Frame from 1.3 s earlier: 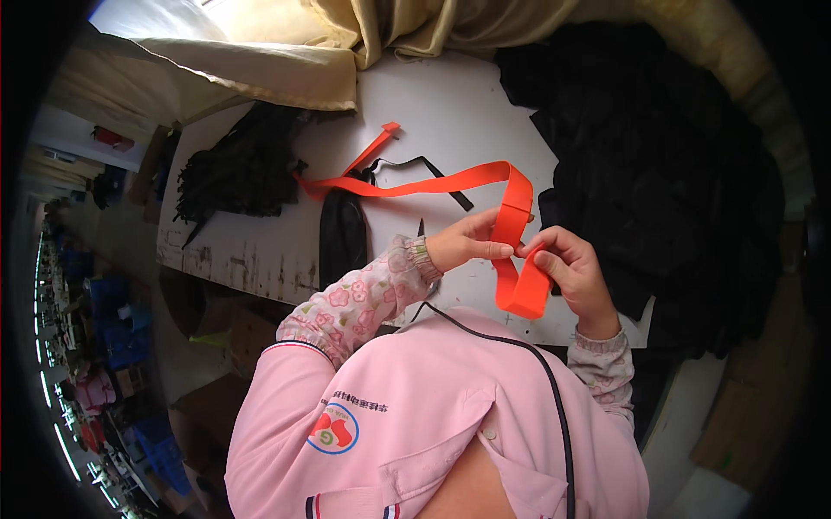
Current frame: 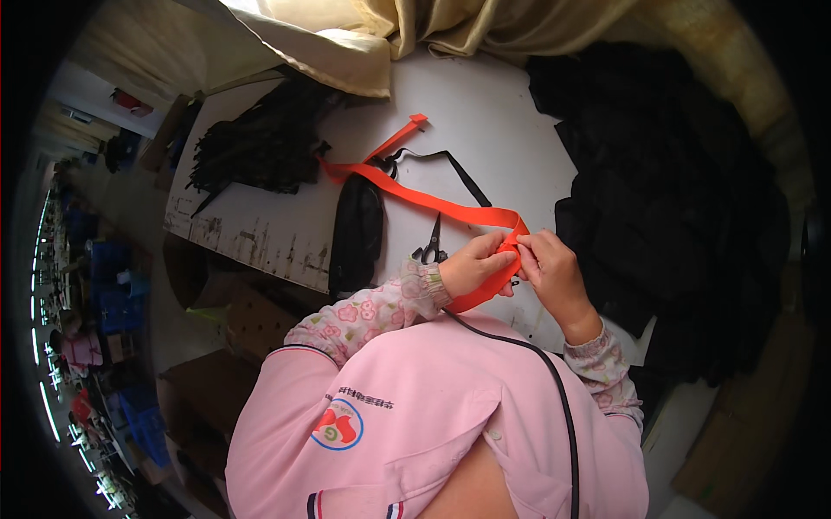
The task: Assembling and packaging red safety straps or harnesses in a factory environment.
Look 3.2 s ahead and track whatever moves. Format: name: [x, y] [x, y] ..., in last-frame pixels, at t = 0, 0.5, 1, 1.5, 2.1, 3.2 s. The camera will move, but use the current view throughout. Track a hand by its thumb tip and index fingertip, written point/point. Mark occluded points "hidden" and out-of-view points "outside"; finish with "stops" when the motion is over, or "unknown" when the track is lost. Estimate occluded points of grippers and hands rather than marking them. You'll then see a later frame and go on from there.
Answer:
orange-red webbing strap with black buckle: [500, 218] [497, 217] [501, 217] [507, 210] [498, 237] [506, 255]
left hand: [513, 254]/[519, 256] [509, 231]/[512, 246] [525, 265]/[537, 250] [536, 231]/[543, 251] [492, 285]/[495, 273] [490, 327]/[489, 297]
right hand: [527, 251]/[527, 244] [524, 245]/[528, 242] [554, 220]/[557, 225] [554, 213]/[557, 214] [664, 212]/[663, 214] [637, 244]/[635, 238]

